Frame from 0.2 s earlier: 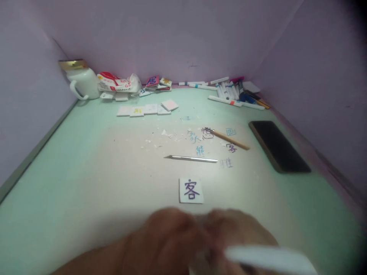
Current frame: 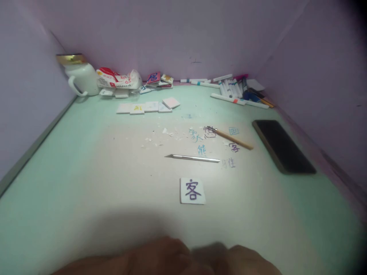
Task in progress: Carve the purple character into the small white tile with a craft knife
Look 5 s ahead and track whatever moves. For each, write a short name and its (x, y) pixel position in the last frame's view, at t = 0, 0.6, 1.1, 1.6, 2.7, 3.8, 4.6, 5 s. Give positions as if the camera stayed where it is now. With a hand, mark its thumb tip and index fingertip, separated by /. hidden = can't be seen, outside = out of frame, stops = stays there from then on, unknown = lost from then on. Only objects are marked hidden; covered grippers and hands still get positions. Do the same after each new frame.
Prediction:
white marker with purple band: hidden hidden (252, 161) (209, 143) (211, 141) stops
silver craft knife: (193, 158) (193, 158) (193, 158) (193, 158) (212, 160) (225, 189) stops

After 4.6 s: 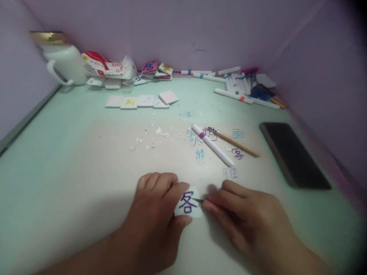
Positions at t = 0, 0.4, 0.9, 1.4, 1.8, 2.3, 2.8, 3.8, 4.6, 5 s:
silver craft knife: (224, 208) (226, 209) (230, 209) (239, 212) (239, 208) (239, 207) (240, 210) (238, 207) (239, 210) (240, 206)

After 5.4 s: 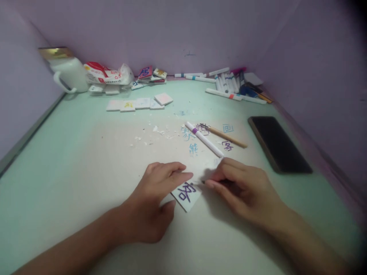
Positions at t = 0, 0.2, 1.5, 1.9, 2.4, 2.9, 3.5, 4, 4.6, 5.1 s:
silver craft knife: (226, 183) (234, 181) (247, 204) (244, 203) (243, 204) (246, 200) stops
left hand: (174, 200)/(193, 178) (192, 212)/(191, 176) (179, 200)/(184, 179) stops
right hand: (212, 183)/(216, 189) (225, 178)/(221, 182) (215, 198)/(214, 202) (208, 198)/(205, 198) (207, 196)/(204, 201) (213, 193)/(213, 201) (213, 189)/(216, 205) (208, 191)/(209, 201) (210, 190)/(208, 198) (207, 194)/(205, 199)

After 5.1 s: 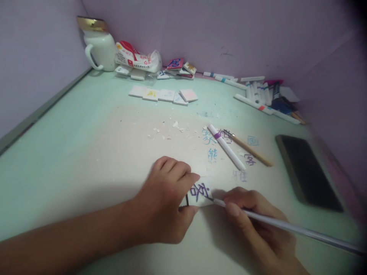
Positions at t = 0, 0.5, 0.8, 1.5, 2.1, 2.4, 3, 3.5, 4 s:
silver craft knife: (278, 223) (279, 219) (275, 217) (276, 211) (276, 212) (273, 211) (276, 216) (277, 218) (299, 213)
right hand: (227, 206)/(224, 211) (231, 202)/(227, 210) (229, 201)/(226, 212) (234, 198)/(231, 212) (234, 197)/(232, 210) (232, 197)/(230, 211) (228, 198)/(224, 207) (230, 200)/(227, 212) (265, 198)/(254, 206)

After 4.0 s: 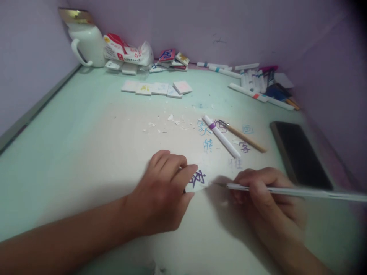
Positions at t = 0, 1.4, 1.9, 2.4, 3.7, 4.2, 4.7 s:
small white tile with purple character: (196, 179) (180, 166) (183, 164) (183, 165) (187, 173) (189, 176) (189, 176)
silver craft knife: (287, 191) (284, 184) (265, 185) (251, 186) (226, 182) (227, 186) (228, 185)
left hand: (185, 189)/(197, 174) (171, 179)/(189, 152) (173, 173)/(188, 155) (174, 175)/(188, 157) (185, 180)/(190, 163) (187, 182)/(192, 166) (191, 183)/(193, 166)
right hand: (256, 180)/(247, 189) (260, 174)/(250, 177) unknown

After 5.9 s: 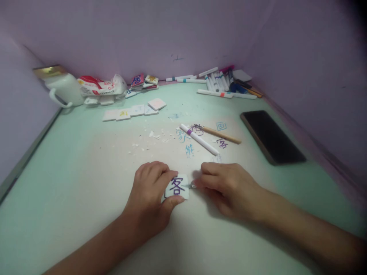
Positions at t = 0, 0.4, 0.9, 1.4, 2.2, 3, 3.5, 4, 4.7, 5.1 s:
silver craft knife: (214, 183) (215, 185) (215, 185) (215, 186) (214, 190) (216, 193) (217, 196) (218, 198) (226, 186) (227, 185)
left hand: (183, 191)/(178, 177) (183, 192)/(178, 177) (184, 193)/(177, 178) (183, 192)/(178, 177) (182, 190)/(177, 177) (184, 192)/(178, 177) (184, 192)/(176, 176) (185, 193)/(177, 176) (173, 192)/(181, 177) (182, 200)/(174, 176)
right hand: (206, 185)/(202, 193) (207, 183)/(202, 189) (208, 185)/(201, 189) (206, 185)/(203, 192) (209, 189)/(197, 190) (212, 195)/(206, 202) (211, 196)/(206, 203) (212, 199)/(208, 207) (209, 180)/(209, 186) (209, 177)/(212, 180)

